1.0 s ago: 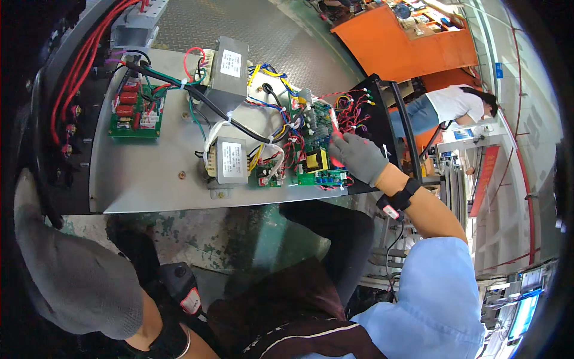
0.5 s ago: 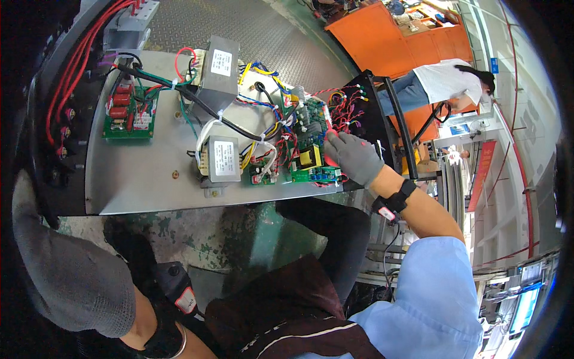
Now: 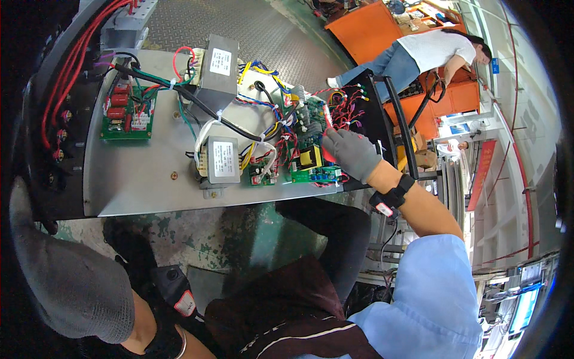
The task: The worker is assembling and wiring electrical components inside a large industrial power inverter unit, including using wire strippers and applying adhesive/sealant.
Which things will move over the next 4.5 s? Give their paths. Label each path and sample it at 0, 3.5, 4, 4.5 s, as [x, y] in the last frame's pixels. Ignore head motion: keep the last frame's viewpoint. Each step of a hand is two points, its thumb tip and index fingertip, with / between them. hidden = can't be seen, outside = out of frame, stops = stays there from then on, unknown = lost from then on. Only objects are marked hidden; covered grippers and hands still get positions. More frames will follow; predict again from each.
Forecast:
red glue squeeze bottle: [328, 148] [343, 139] [333, 132] [394, 189]
right hand: [337, 153]/[328, 142] [344, 148]/[348, 132] [334, 136]/[342, 124] [383, 196]/[401, 175]

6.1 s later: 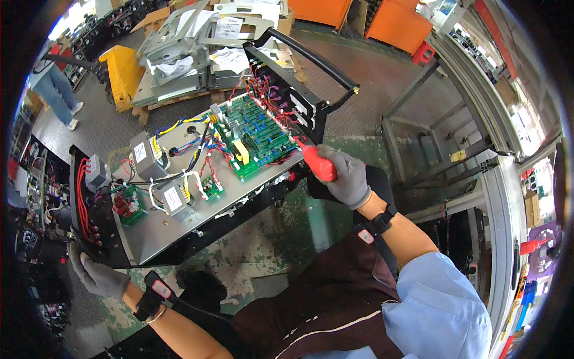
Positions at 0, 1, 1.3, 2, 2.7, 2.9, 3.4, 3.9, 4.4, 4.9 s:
red glue squeeze bottle: [318, 163] [312, 148] [306, 144] [313, 150] [318, 151] [316, 151] [312, 147] [304, 148] [332, 153] [316, 135]
right hand: [321, 172]/[321, 152] [323, 158]/[312, 139] [318, 152]/[306, 135] [323, 159]/[314, 143] [327, 157]/[322, 139] [324, 158]/[317, 138] [321, 156]/[312, 137] [313, 152]/[302, 139] [342, 160]/[335, 142] [331, 140]/[313, 123]

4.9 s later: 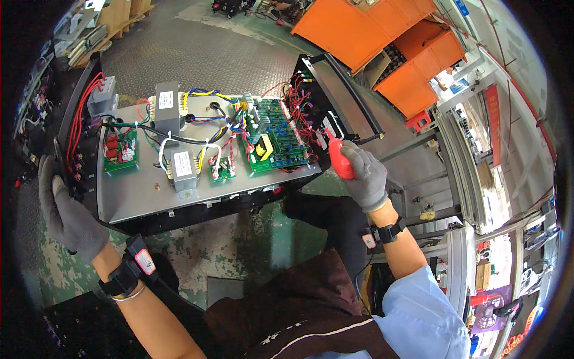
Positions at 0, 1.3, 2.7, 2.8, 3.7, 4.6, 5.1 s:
red glue squeeze bottle: [340, 159] [343, 169] [295, 241] [294, 240] [356, 210] [422, 192] hidden
left hand: [54, 181]/[48, 158] [56, 179]/[48, 158] [59, 181]/[53, 166] [60, 181]/[53, 166] [56, 179]/[48, 164] [53, 169]/[43, 167] [82, 148]/[75, 139]
right hand: [347, 168]/[345, 148] [344, 177]/[351, 158] [311, 231]/[295, 234] [311, 230]/[295, 234] [374, 202]/[355, 204] [428, 211]/[414, 193] unknown

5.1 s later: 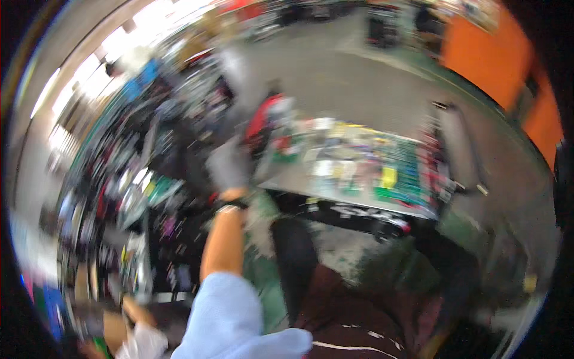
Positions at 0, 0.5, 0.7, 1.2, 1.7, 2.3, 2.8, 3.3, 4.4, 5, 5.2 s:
black control knob: hidden hidden hidden hidden [450, 172] [425, 163] [429, 160] [424, 159] hidden [461, 168] [461, 168]
left hand: [243, 149]/[239, 143] [236, 149]/[237, 140] [228, 146]/[224, 135] [206, 144]/[204, 135] [194, 140]/[197, 131] [192, 140]/[194, 129] [191, 142]/[189, 131] [193, 138]/[189, 130] [209, 151]/[201, 138] [202, 146]/[197, 127] [201, 145]/[196, 127]

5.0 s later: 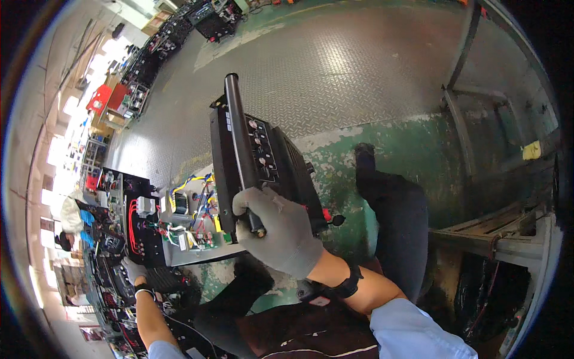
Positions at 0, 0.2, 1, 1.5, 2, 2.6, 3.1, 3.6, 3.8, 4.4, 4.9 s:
open black welding machine: [229, 202] [226, 203] [201, 227] [216, 219] [211, 218] [197, 226] stops
black power cable: hidden hidden hidden [191, 243] [192, 247] [219, 277] [188, 289] [203, 310] [204, 301] [196, 304] [134, 287]
left hand: [136, 267]/[124, 256] [136, 265]/[124, 256] [153, 273]/[132, 264] [199, 276]/[193, 269] [217, 271]/[202, 266] [195, 292]/[201, 281] [167, 304]/[170, 288] [162, 314]/[163, 300] [166, 307]/[170, 299] [191, 318]/[191, 310] [157, 323]/[168, 323]
right hand: [245, 220]/[243, 205] [241, 227]/[241, 205] [266, 135]/[253, 118] [306, 191]/[308, 162] [169, 286]/[158, 267] [172, 272]/[171, 266] [163, 301]/[158, 297] [204, 343]/[199, 323] [202, 329]/[203, 321] [209, 325]/[176, 303] [138, 305]/[139, 296]

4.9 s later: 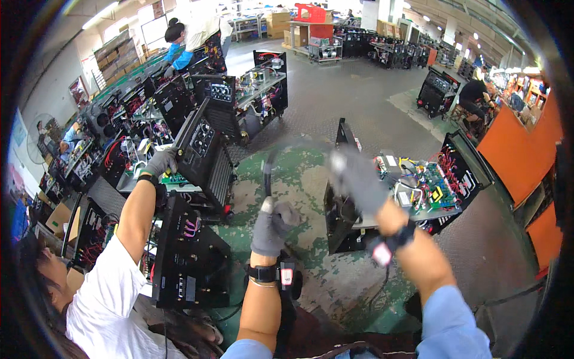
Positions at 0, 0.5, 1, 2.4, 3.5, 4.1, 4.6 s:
open black welding machine: [404, 193] [404, 193] [404, 193] [380, 192] [384, 191] [384, 167] [391, 145]
black power cable: [291, 144] [411, 155] [381, 201] [379, 253] stops
open black welding machine: [184, 166] [184, 166] [184, 166] [174, 158] [217, 175] [218, 182] [233, 180]
left hand: [266, 200]/[282, 217] [304, 208]/[308, 213] [330, 216]/[322, 199] [216, 129]/[211, 129] [308, 138]/[298, 136] [317, 166]/[310, 157] [308, 229]/[295, 219]
right hand: [330, 165]/[324, 161] [427, 179]/[422, 172] [415, 207]/[410, 194] [358, 169]/[362, 141] [357, 169]/[359, 142] [383, 149]/[390, 132] [387, 127]/[394, 127]

